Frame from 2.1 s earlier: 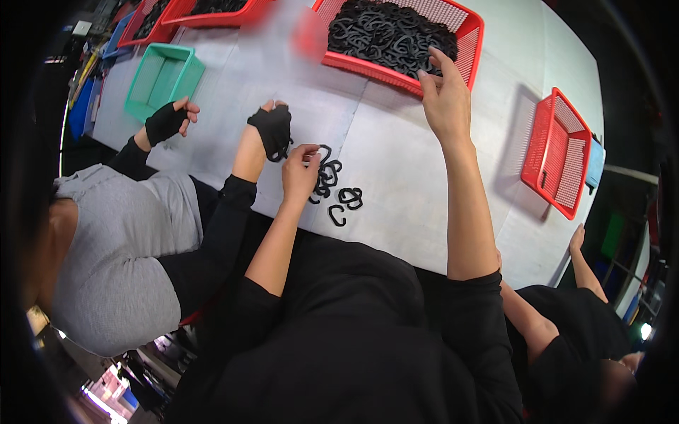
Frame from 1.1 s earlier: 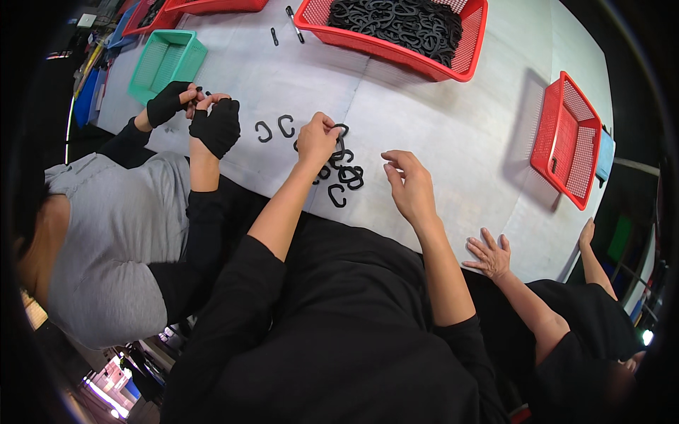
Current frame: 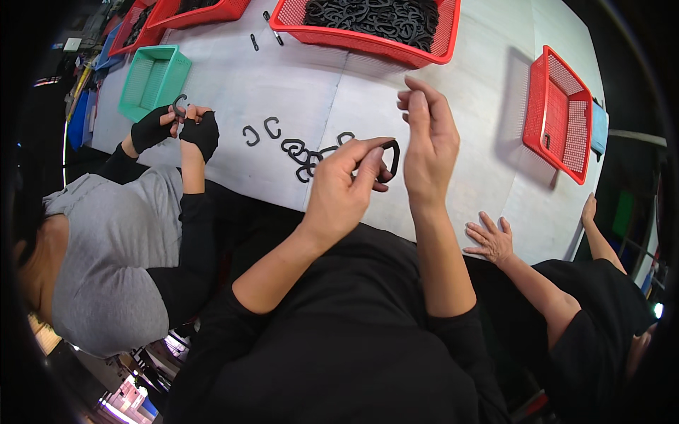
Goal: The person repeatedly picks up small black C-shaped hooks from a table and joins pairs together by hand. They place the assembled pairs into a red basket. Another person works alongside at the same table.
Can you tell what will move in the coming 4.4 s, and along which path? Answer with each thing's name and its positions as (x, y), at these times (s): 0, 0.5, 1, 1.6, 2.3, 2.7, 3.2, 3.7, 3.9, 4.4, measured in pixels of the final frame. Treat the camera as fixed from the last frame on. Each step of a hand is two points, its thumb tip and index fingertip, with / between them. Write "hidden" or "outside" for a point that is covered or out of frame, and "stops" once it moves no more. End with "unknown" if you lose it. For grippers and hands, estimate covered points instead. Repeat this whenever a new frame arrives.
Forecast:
black C-shaped hook: (393, 157) (386, 169) (393, 169) (381, 152) (385, 151) (388, 154) (393, 142) (384, 145) (383, 143) (354, 129)
left hand: (377, 153)/(388, 147) (375, 153)/(387, 150) (379, 153)/(394, 153) (361, 133)/(380, 136) (379, 134)/(397, 137) (375, 131)/(394, 134) (369, 136)/(384, 143) (355, 134)/(378, 149) (355, 133)/(376, 149) (371, 135)/(381, 161)
right hand: (412, 98)/(405, 88) (399, 71)/(395, 69) (418, 74)/(415, 73) (398, 161)/(401, 132) (396, 112)/(409, 89) (425, 105)/(435, 84) (415, 138)/(396, 144) (412, 139)/(391, 147) (410, 137)/(389, 145) (384, 110)/(374, 111)

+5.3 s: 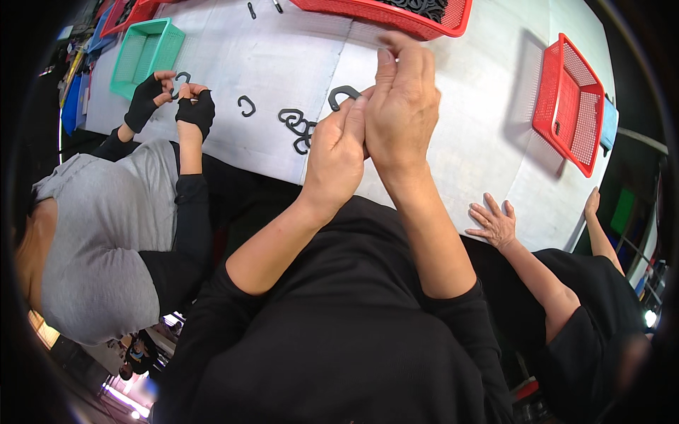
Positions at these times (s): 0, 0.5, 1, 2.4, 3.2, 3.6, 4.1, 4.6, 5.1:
black C-shaped hook: hidden hidden (350, 112) (368, 129) (384, 127) (438, 30) hidden hidden hidden
black C-shaped hook: hidden hidden hidden hidden hidden (330, 127) (338, 116) (374, 120) (377, 129)
left hand: (362, 100)/(387, 103) (374, 112)/(372, 117) (355, 124)/(340, 104) (347, 105)/(367, 109) (354, 118)/(369, 126) (316, 111)/(320, 104) (333, 117)/(328, 112) (352, 116)/(360, 110) (348, 118)/(361, 112)
right hand: (386, 54)/(395, 36) (359, 82)/(363, 83) outside (396, 149)/(396, 130) (423, 131)/(392, 138) (449, 28)/(433, 32) (390, 97)/(387, 92) (396, 110)/(390, 101) (408, 126)/(398, 111)

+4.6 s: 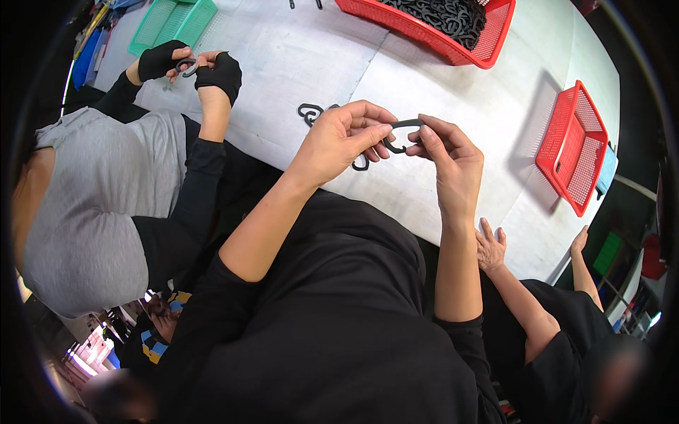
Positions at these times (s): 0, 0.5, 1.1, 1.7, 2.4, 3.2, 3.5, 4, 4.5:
black C-shaped hook: (403, 134) (409, 142) (436, 126) (418, 139) (398, 154) (406, 146) (364, 128) (373, 119) hidden
left hand: (386, 126)/(392, 122) (387, 127)/(398, 123) (423, 125)/(417, 133) (442, 149)/(432, 139) (392, 141)/(390, 144) (394, 129)/(401, 145) (340, 78)/(377, 80) (310, 78)/(335, 77) (355, 155)/(357, 142)
right hand: (426, 128)/(420, 118) (438, 146)/(430, 130) (461, 129)/(450, 136) (462, 83)/(451, 75) (437, 87)/(408, 79) (432, 129)/(411, 130) (375, 144)/(376, 125) (392, 128)/(387, 114) (434, 111)/(443, 92)

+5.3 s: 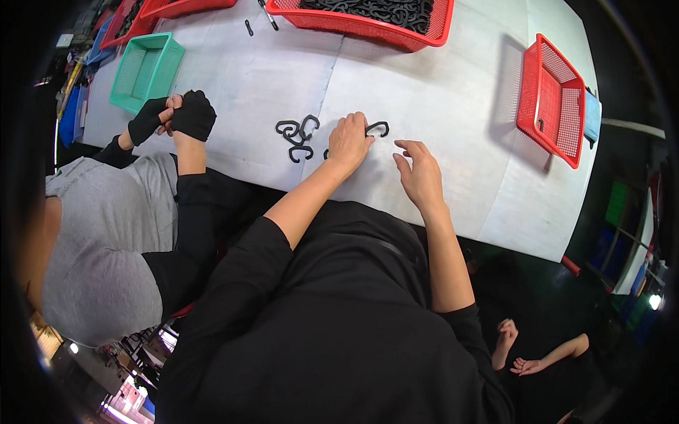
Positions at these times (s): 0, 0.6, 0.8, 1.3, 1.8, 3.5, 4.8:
black C-shaped hook: (377, 129) (383, 136) (379, 136) (385, 139) (381, 156) hidden (360, 137)
left hand: (372, 138)/(362, 126) (374, 142)/(377, 148) (366, 132)/(384, 141) (376, 145)/(387, 140) (371, 138)/(371, 147) (384, 145)/(380, 150) (345, 130)/(352, 150)
right hand: (397, 155)/(399, 144) (399, 133)/(395, 129) (398, 131)/(392, 129) (398, 85)/(392, 84) (387, 80)/(379, 83) (399, 111)/(387, 55) (363, 123)/(357, 126)

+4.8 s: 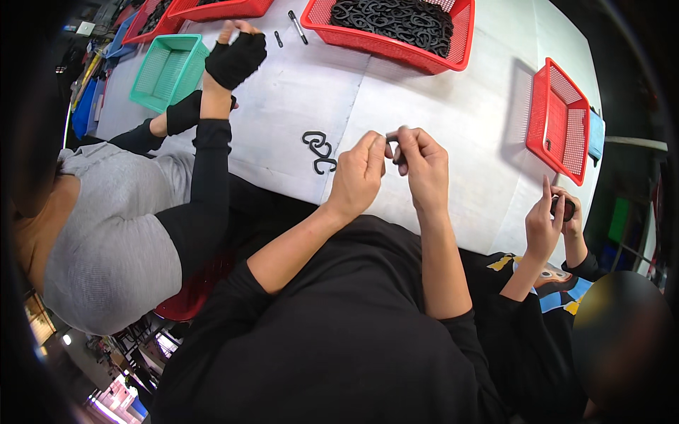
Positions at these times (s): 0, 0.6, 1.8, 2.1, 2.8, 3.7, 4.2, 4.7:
black C-shaped hook: (394, 146) (388, 140) (363, 117) (375, 132) (394, 138) hidden hidden hidden
black C-shaped hook: (313, 138) (313, 138) (313, 138) (313, 138) (313, 138) (316, 133) (317, 130) (397, 133)
left hand: (381, 139)/(385, 158) (378, 116)/(391, 138) (352, 109)/(364, 116) (366, 123)/(379, 126) (385, 134)/(398, 138) (324, 115)/(317, 102) (319, 128)/(312, 125) (388, 133)/(380, 129)
right hand: (397, 133)/(390, 136) (403, 137)/(400, 120) (388, 80)/(377, 92) (379, 73)/(381, 83) (412, 74)/(406, 84) (437, 43)/(430, 47) (400, 142)/(394, 141) (417, 129)/(405, 127)

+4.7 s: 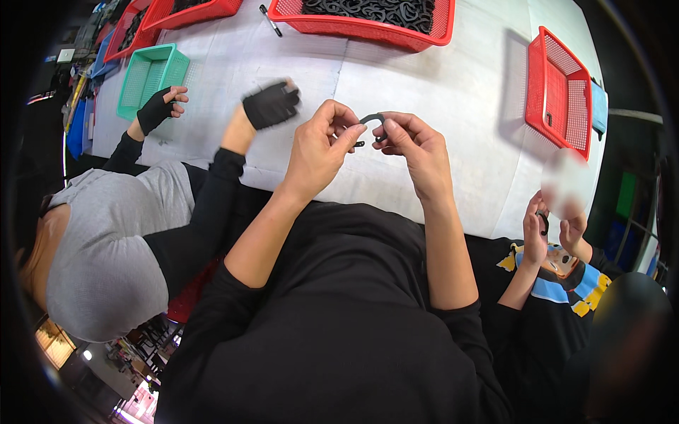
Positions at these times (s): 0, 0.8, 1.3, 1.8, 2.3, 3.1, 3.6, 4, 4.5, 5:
black C-shaped hook: (370, 127) (392, 152) hidden hidden hidden (402, 178) (381, 72) hidden hidden hidden
black C-shaped hook: (311, 158) (311, 158) (311, 158) (311, 158) (311, 158) (311, 158) (311, 161) (310, 163) (379, 156) (378, 158)
left hand: (361, 128)/(352, 124) (384, 157)/(392, 161) (355, 126)/(395, 138) (363, 136)/(398, 139) (358, 132)/(378, 153) (375, 152)/(387, 167) (317, 125)/(324, 139) (308, 168)/(302, 155) (370, 148)/(366, 142) (355, 163)/(362, 162)
right hand: (392, 120)/(381, 119) (399, 98)/(388, 77) (393, 105)/(362, 77) (406, 96)/(382, 65) (388, 85)/(364, 58) (393, 62)/(399, 60) (387, 52)/(391, 60) (400, 69)/(399, 67) (387, 168)/(381, 142) (397, 163)/(381, 165)

